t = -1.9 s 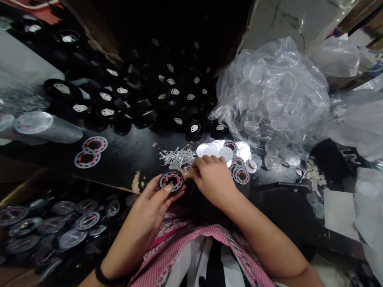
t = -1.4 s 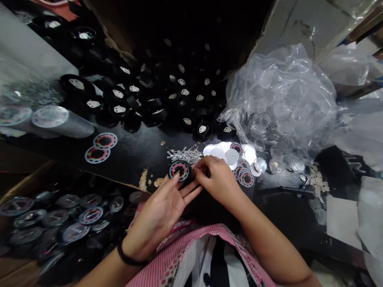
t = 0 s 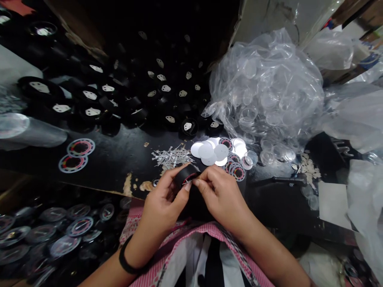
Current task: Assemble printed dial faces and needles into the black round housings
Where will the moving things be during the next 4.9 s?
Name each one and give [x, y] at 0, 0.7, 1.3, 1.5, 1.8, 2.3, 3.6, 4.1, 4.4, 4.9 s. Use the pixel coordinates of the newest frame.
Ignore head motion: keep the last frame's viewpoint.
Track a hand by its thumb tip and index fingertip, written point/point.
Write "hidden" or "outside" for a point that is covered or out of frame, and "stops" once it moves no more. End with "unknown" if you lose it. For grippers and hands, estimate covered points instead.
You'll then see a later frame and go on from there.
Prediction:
black round housing with dial face: [186, 175] [212, 181] [213, 181] [212, 181] [211, 182] [214, 176] [211, 180] [207, 186] [80, 229] hidden
small silver needle: [191, 181] [212, 181] [212, 180] [212, 181] [211, 182] [215, 177] hidden hidden hidden hidden
black rod-shaped pressing tool: [282, 179] [260, 176] [274, 177] [278, 177] [284, 177] [283, 180] stops
clear round plastic cover: hidden hidden hidden hidden hidden hidden [213, 181] [208, 187] [82, 230] hidden
left hand: [195, 182]/[189, 170] [207, 176]/[215, 178] [209, 176]/[214, 178] [210, 177]/[213, 178] [204, 178]/[214, 179] [216, 173]/[213, 167] [213, 177]/[214, 167] [217, 187]/[218, 170] [105, 224]/[101, 207] [191, 134]/[189, 118]
right hand: [194, 179]/[198, 188] [278, 171]/[277, 172] [228, 193]/[222, 208] [224, 179]/[219, 191] [299, 175]/[296, 175] [220, 179]/[218, 178] [218, 173]/[207, 167] [219, 160]/[214, 176] [193, 169]/[191, 172] [207, 176]/[202, 181]

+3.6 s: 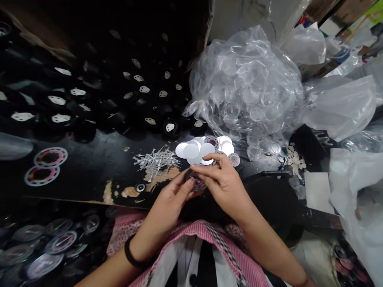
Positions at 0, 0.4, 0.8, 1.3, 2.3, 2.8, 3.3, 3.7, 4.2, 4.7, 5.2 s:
black round housing with dial face: [195, 179] [191, 186] [54, 244] hidden hidden hidden hidden hidden hidden hidden hidden
black round housing: [170, 128] [170, 128] [170, 128] [170, 128] [149, 166] [178, 173] [182, 186] [139, 190] [141, 175] [167, 172] [169, 173]
printed dial face: hidden hidden hidden hidden [169, 170] [178, 174] [181, 188] [136, 190] [138, 175] [166, 173] [169, 176]
small silver needle: hidden hidden hidden hidden hidden hidden hidden hidden [167, 170] [169, 177] [172, 179]
clear round plastic cover: [197, 180] [191, 187] [56, 245] hidden hidden hidden hidden hidden hidden hidden hidden
left hand: [196, 177]/[199, 166] [201, 186]/[202, 169] [83, 236]/[79, 219] [174, 134]/[171, 118] [135, 162]/[149, 154] [170, 172]/[176, 161] [183, 187]/[185, 175] [140, 190]/[141, 183] [140, 174]/[143, 167] [170, 174]/[167, 164] [173, 179]/[170, 169]
right hand: [201, 172]/[190, 167] [200, 159]/[198, 175] [175, 170]/[174, 174] [190, 176]/[187, 182] [182, 173]/[173, 171] [186, 168]/[177, 163] [184, 182]/[183, 174] [165, 172]/[171, 172] [166, 172]/[171, 173] [173, 177]/[173, 181] [176, 176]/[178, 184]

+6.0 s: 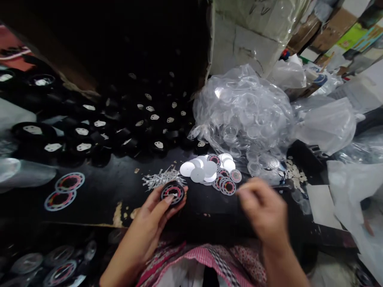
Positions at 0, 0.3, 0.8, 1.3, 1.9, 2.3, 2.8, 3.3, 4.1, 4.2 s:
black round housing: [172, 193] [194, 200] [207, 202] [207, 202] [200, 196] [200, 197] [194, 186] [192, 194] [197, 194] [191, 195]
printed dial face: [172, 193] [194, 200] [207, 202] [207, 202] [200, 196] [200, 198] [195, 188] [192, 194] [197, 196] [192, 196]
small silver needle: [173, 194] [194, 200] [207, 202] [207, 201] [199, 196] [200, 197] [196, 195] [193, 193] hidden hidden
black rod-shaped pressing tool: [279, 187] [271, 186] hidden hidden [272, 184] stops
clear round plastic cover: hidden hidden hidden hidden hidden hidden hidden [244, 150] [197, 195] [192, 196]
left hand: [176, 193]/[177, 187] [202, 198]/[200, 199] [204, 199]/[209, 197] [206, 201]/[207, 197] [194, 193]/[200, 190] [199, 194]/[200, 187] [191, 191]/[192, 184] [196, 189]/[195, 188] [204, 195]/[205, 182] [197, 196]/[198, 182]
right hand: [242, 188]/[242, 195] [281, 180]/[279, 176] [220, 196]/[214, 206] [222, 218]/[216, 236] [284, 180]/[278, 179] [211, 197]/[206, 196] [199, 188]/[199, 190] [241, 153]/[237, 149] [203, 170]/[201, 186] [196, 171]/[196, 188]

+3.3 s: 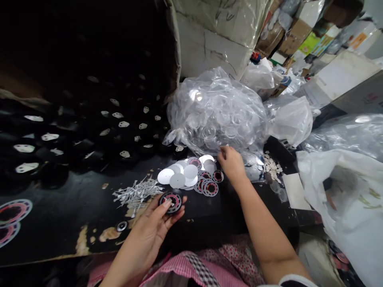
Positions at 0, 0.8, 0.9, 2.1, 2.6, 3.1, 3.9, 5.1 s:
black round housing: hidden hidden hidden hidden hidden [101, 197] [151, 219] [156, 206]
clear round plastic cover: [224, 151] [175, 203] [170, 204] hidden hidden hidden hidden hidden
bunch of black round housings: hidden hidden hidden [69, 133] [66, 168] [62, 166] stops
left hand: [174, 197]/[174, 196] [183, 202]/[184, 188] [175, 204]/[177, 189] [93, 136]/[77, 131] [105, 185]/[86, 168] [97, 196]/[89, 177] [146, 221]/[154, 206] [152, 209]/[155, 198]
right hand: [221, 154]/[218, 150] [178, 177]/[179, 193] [171, 179]/[174, 195] [168, 207]/[169, 218] [173, 204]/[172, 217] [154, 217]/[151, 220] [156, 213]/[161, 210] [165, 200]/[154, 197]

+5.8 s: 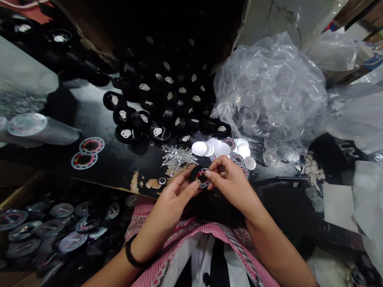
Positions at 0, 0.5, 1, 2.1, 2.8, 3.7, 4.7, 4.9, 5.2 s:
black round housing: [201, 178] [171, 181] [159, 164] [173, 160] [185, 172] [190, 168] stops
printed dial face: [203, 178] [171, 182] [159, 164] [172, 160] [186, 174] hidden hidden hidden hidden
small silver needle: hidden hidden hidden hidden [205, 163] [204, 177] [200, 178] [201, 179] [202, 183]
left hand: [200, 179]/[199, 167] [174, 182]/[169, 176] [163, 163]/[163, 160] [170, 162]/[172, 158] [184, 172]/[183, 156] [198, 179]/[200, 181] [199, 176]/[196, 180] [203, 176]/[196, 180] [207, 179]/[198, 184]
right hand: [204, 172]/[210, 172] [198, 169]/[197, 171] [196, 160]/[197, 164] [201, 160]/[200, 162] [210, 164]/[210, 169] [207, 178]/[208, 181] [202, 180]/[204, 185] [203, 181]/[205, 187] [205, 186]/[206, 192]

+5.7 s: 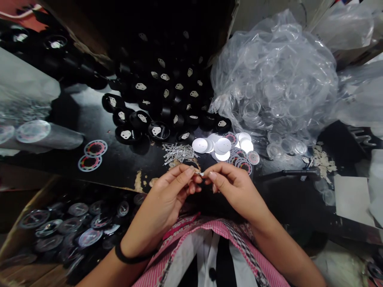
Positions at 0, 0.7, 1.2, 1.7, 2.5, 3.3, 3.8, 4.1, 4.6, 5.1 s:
small silver needle: [201, 174] [203, 179] [202, 180] [202, 178] [206, 181] [212, 179] [236, 183] [239, 184] [243, 186] [239, 184]
left hand: [198, 168]/[196, 173] [201, 175]/[199, 183] [199, 177]/[199, 180] [198, 179]/[201, 179] [208, 178]/[201, 184] [206, 171]/[203, 176] unknown
right hand: [209, 173]/[203, 177] [202, 182]/[205, 186] [203, 182]/[206, 187] [203, 182]/[205, 187] [207, 185]/[209, 194] [210, 183]/[214, 182] [230, 192]/[230, 190] [263, 196]/[264, 196] [314, 168]/[308, 161] [305, 173]/[300, 172]

